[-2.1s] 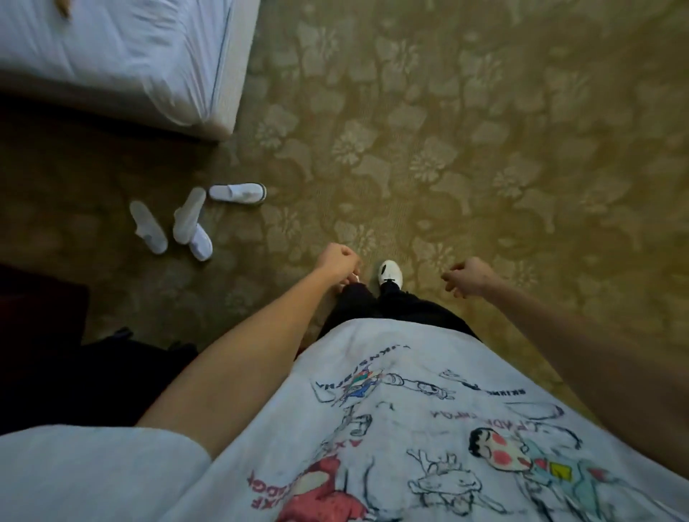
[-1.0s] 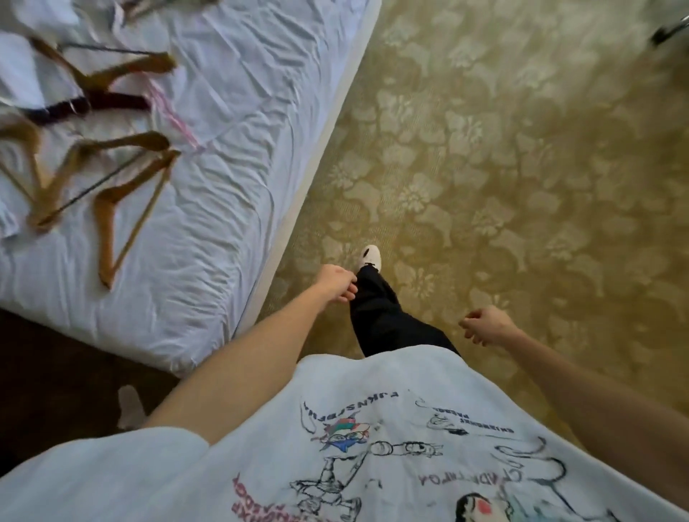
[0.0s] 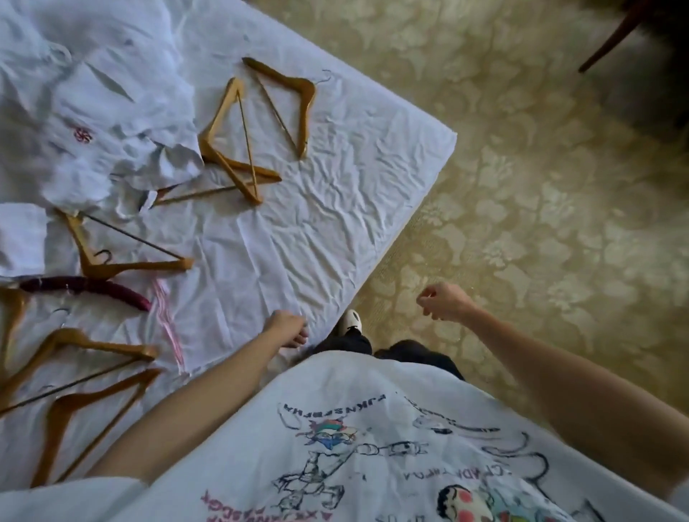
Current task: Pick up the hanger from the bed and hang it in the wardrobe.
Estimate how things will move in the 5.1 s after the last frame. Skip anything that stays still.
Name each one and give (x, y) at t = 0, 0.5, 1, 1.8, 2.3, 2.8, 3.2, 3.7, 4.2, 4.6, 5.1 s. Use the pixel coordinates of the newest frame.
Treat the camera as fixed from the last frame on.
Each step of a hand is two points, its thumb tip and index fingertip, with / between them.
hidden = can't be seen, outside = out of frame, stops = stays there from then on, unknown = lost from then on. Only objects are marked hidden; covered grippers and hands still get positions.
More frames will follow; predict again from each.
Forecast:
wide-shouldered wooden hanger: (209, 144) (209, 144) (209, 144) (209, 144) (246, 168) (247, 172) (241, 152) (230, 82) (224, 108) (273, 262) outside
slim wooden hanger: (301, 92) (301, 92) (301, 92) (307, 96) (330, 123) (330, 122) (325, 92) (285, 57) (247, 51) (237, 187) outside
left hand: (304, 325)/(307, 332) (351, 209)/(357, 215) (310, 173)/(316, 176) (232, 169)/(228, 181) (279, 194)/(274, 202) (270, 182)/(255, 201) (267, 164)/(274, 169) (243, 54)/(255, 69) (239, 66)/(257, 82) (255, 219)/(282, 215) outside
right hand: (422, 300)/(422, 306) (438, 206)/(437, 212) (358, 138)/(360, 146) (298, 123)/(312, 133) (324, 153)/(338, 158) (324, 150)/(332, 156) (324, 124)/(324, 127) (285, 48)/(279, 50) (260, 29)/(262, 41) (260, 184)/(269, 194) outside

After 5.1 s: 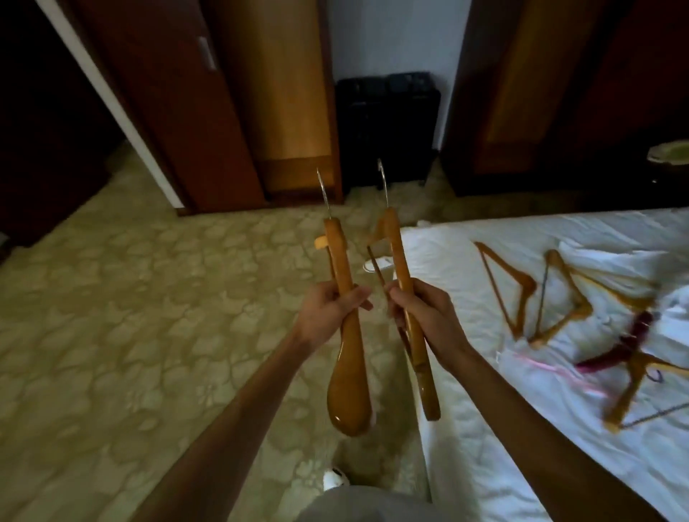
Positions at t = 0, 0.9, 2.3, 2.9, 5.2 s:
wide-shouldered wooden hanger: (344, 291) (278, 117) (242, 21) outside outside
slim wooden hanger: (404, 285) (307, 103) (256, 20) outside outside
left hand: (367, 286)/(369, 304) (289, 115)/(291, 124) (248, 18)/(251, 23) outside outside
right hand: (393, 287)/(387, 296) (300, 97)/(301, 116) (254, 22)/(251, 24) outside outside

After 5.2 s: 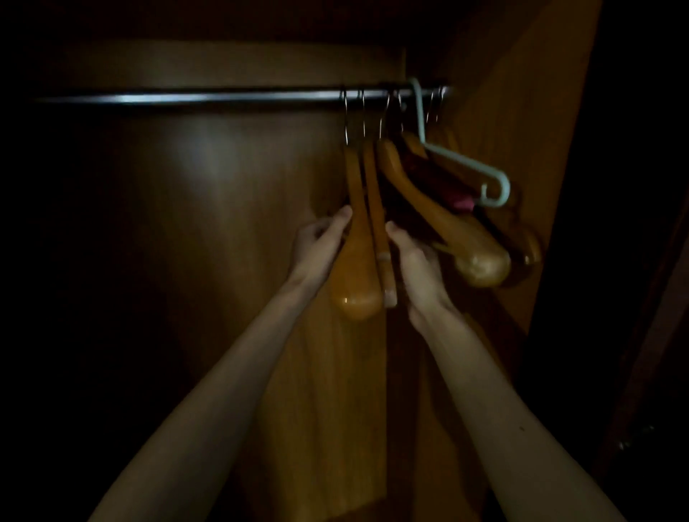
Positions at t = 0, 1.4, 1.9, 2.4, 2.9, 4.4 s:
left hand: (350, 213)/(356, 231) outside unknown
right hand: (388, 222)/(375, 227) outside unknown

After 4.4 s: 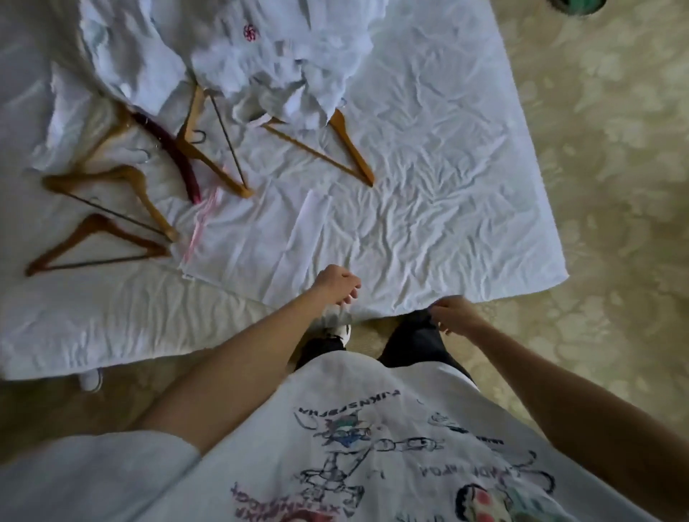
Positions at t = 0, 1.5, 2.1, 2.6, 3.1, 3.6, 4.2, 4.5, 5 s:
wide-shouldered wooden hanger: (184, 142) (188, 139) (203, 124) (196, 98) (215, 122) (281, 184) (166, 386) outside outside
slim wooden hanger: (336, 124) (348, 136) (323, 119) (315, 115) (286, 96) (280, 139) (195, 283) (62, 463) outside
left hand: (354, 285)/(356, 292) (229, 162)/(229, 173) (241, 130)/(240, 134) (233, 96)/(224, 99) (255, 106)/(252, 123) (310, 151)/(318, 170) (216, 369)/(213, 377) outside outside
right hand: (434, 314)/(436, 324) (344, 156)/(348, 158) (318, 125)/(320, 132) (297, 107)/(314, 120) (291, 91)/(306, 103) (319, 159)/(332, 165) (213, 361)/(230, 353) outside outside

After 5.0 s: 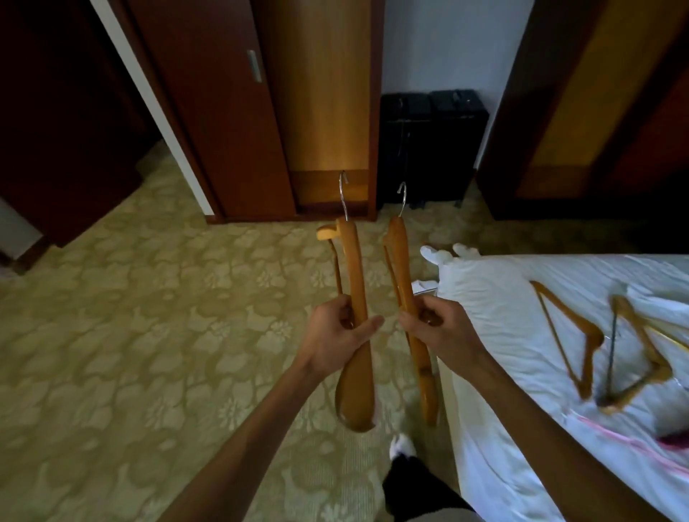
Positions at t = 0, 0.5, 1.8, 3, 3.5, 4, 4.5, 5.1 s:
wide-shouldered wooden hanger: (356, 296) (319, 165) (286, 34) outside outside outside outside hidden
slim wooden hanger: (406, 293) (352, 167) (301, 34) outside outside outside outside hidden
left hand: (383, 316)/(367, 319) (332, 169)/(324, 180) (291, 30)/(292, 33) outside outside outside (317, 24)/(319, 20) (326, 126)/(327, 128)
right hand: (396, 314)/(401, 321) (340, 161)/(344, 170) (293, 28)/(294, 33) outside outside outside (325, 13)/(325, 14) (334, 129)/(333, 132)

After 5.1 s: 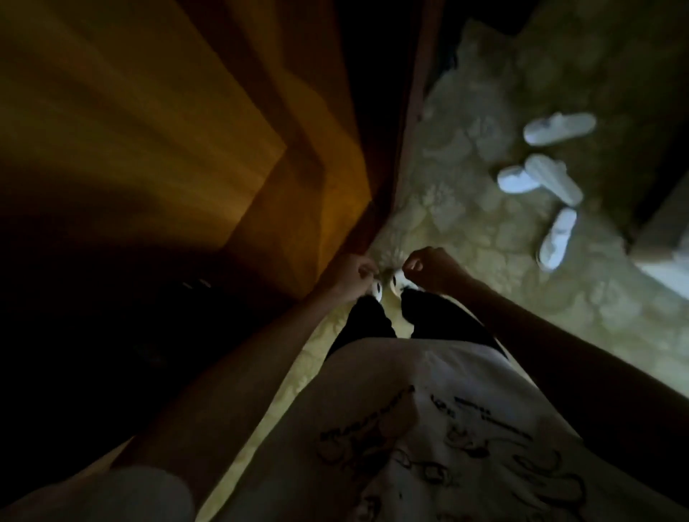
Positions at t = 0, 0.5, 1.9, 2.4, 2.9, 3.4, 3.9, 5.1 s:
left hand: (369, 276)/(375, 276) (418, 324)/(406, 325) outside outside outside outside outside outside
right hand: (409, 272)/(406, 275) (458, 374)/(449, 382) outside outside outside outside outside outside

